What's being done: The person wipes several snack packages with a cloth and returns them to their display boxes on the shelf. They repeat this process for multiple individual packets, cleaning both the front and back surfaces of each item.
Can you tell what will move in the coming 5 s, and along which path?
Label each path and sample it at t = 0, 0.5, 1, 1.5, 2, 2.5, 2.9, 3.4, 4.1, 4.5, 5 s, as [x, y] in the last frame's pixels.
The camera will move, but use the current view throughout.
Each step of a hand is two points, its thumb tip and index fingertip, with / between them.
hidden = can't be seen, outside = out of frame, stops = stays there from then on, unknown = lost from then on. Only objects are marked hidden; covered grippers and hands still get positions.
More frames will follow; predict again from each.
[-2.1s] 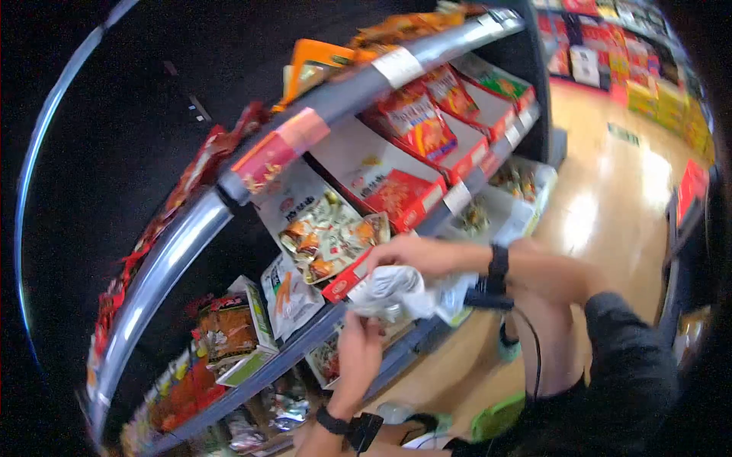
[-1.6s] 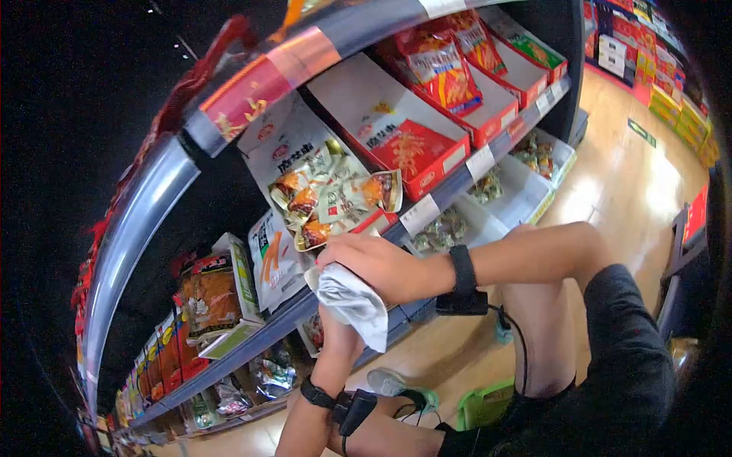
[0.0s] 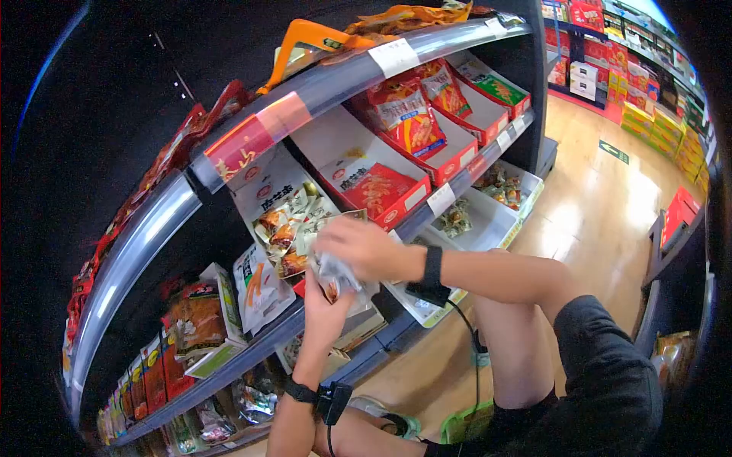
white cloth: [341, 274] [324, 307] [344, 257] [342, 242] [345, 242] [336, 267] [335, 288] [326, 284] [337, 246] [336, 279] [337, 282]
white and orange snack packet: [329, 286] [335, 261] [338, 278] [353, 279] [338, 265] [302, 254] [307, 254] [327, 254] [323, 271] [324, 256] [348, 241]
left hand: [353, 284]/[326, 252] [352, 292]/[340, 274] [365, 282]/[339, 264] [373, 296]/[345, 264] [357, 291]/[332, 263] [326, 280]/[296, 262] [325, 281]/[308, 263] [326, 282]/[329, 271] [309, 274]/[315, 260] [304, 277]/[307, 257] [311, 281]/[344, 264]
right hand: [335, 264]/[321, 249] [338, 312]/[314, 296] [337, 251]/[327, 232] [347, 253]/[339, 232] [347, 251]/[339, 231] [348, 274]/[336, 260] [346, 293]/[335, 280] [342, 300]/[324, 282] [339, 269]/[337, 260] [346, 297]/[341, 274] [343, 293]/[337, 274]

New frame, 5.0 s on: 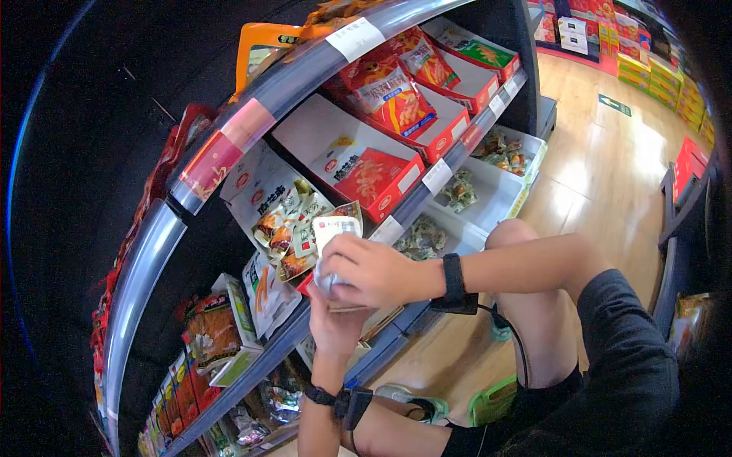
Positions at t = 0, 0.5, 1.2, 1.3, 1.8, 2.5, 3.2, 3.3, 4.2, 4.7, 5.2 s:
white cloth: [331, 282] [318, 314] [320, 306] [322, 302] [352, 296] [371, 303] [374, 309] [370, 309] [349, 268] [348, 248] [348, 238]
white and orange snack packet: [337, 238] [299, 254] [299, 257] [300, 255] [333, 253] [420, 325] hidden hidden hidden [368, 319] [368, 319]
left hand: [305, 283]/[337, 262] [281, 281]/[309, 251] [290, 289]/[307, 266] [291, 289]/[309, 268] [357, 295]/[350, 277] [415, 343]/[424, 317] [377, 317]/[380, 307] [382, 317]/[384, 307] [388, 289]/[389, 273] [337, 262]/[326, 247] [338, 253]/[329, 240]
right hand: [339, 291]/[328, 275] [352, 325]/[332, 319] [345, 311]/[331, 305] [344, 303]/[329, 295] [341, 296]/[328, 281] [352, 302]/[345, 290] [350, 305]/[345, 293] [348, 306]/[344, 294] [333, 254]/[325, 238] [336, 229]/[332, 214] [339, 222]/[340, 210]

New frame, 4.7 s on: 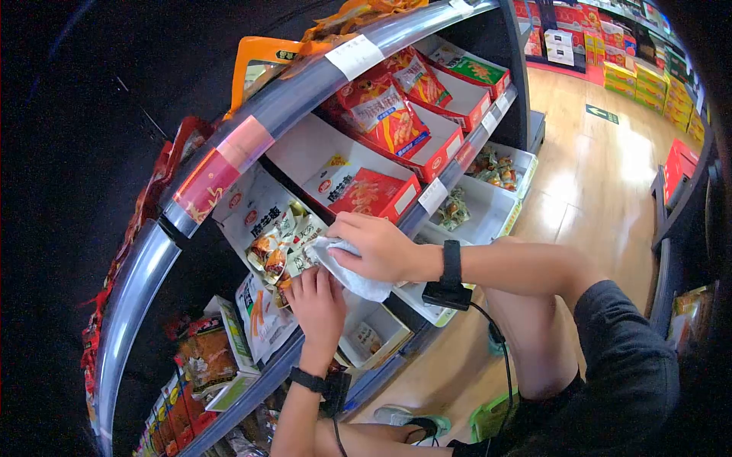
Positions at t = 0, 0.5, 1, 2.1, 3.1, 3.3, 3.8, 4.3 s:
white cloth: [349, 272] [348, 262] [339, 273] [373, 298] [355, 307] [375, 355] [359, 298] [326, 310]
white and orange snack packet: [315, 238] hidden hidden [319, 271] [326, 277] [316, 292] [330, 276] [320, 276]
left hand: [336, 285]/[324, 271] [336, 276]/[327, 263] [333, 275]/[306, 255] [342, 283]/[311, 257] [320, 290]/[343, 269] [301, 282]/[319, 270] [365, 293]/[344, 265] [331, 306]/[311, 278]
right hand: [336, 252]/[332, 238] [337, 244]/[339, 232] [336, 249]/[336, 234] [341, 272]/[337, 267] [335, 271]/[330, 254] [340, 318]/[322, 290] [334, 274]/[328, 263] [350, 322]/[332, 317]

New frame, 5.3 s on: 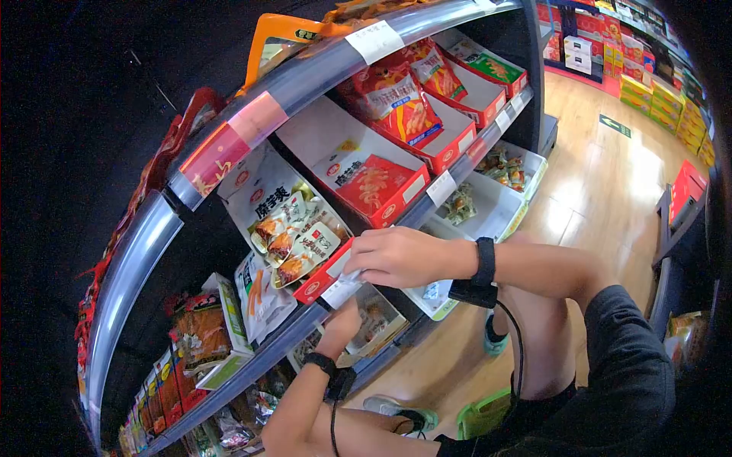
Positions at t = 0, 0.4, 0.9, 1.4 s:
left hand: [354, 309]/[351, 290] [377, 281]/[376, 267] [340, 263]/[327, 237] [314, 256]/[300, 242]
right hand: [367, 280]/[353, 272] [359, 280]/[347, 272] [355, 274]/[343, 264] [351, 277]/[342, 269]

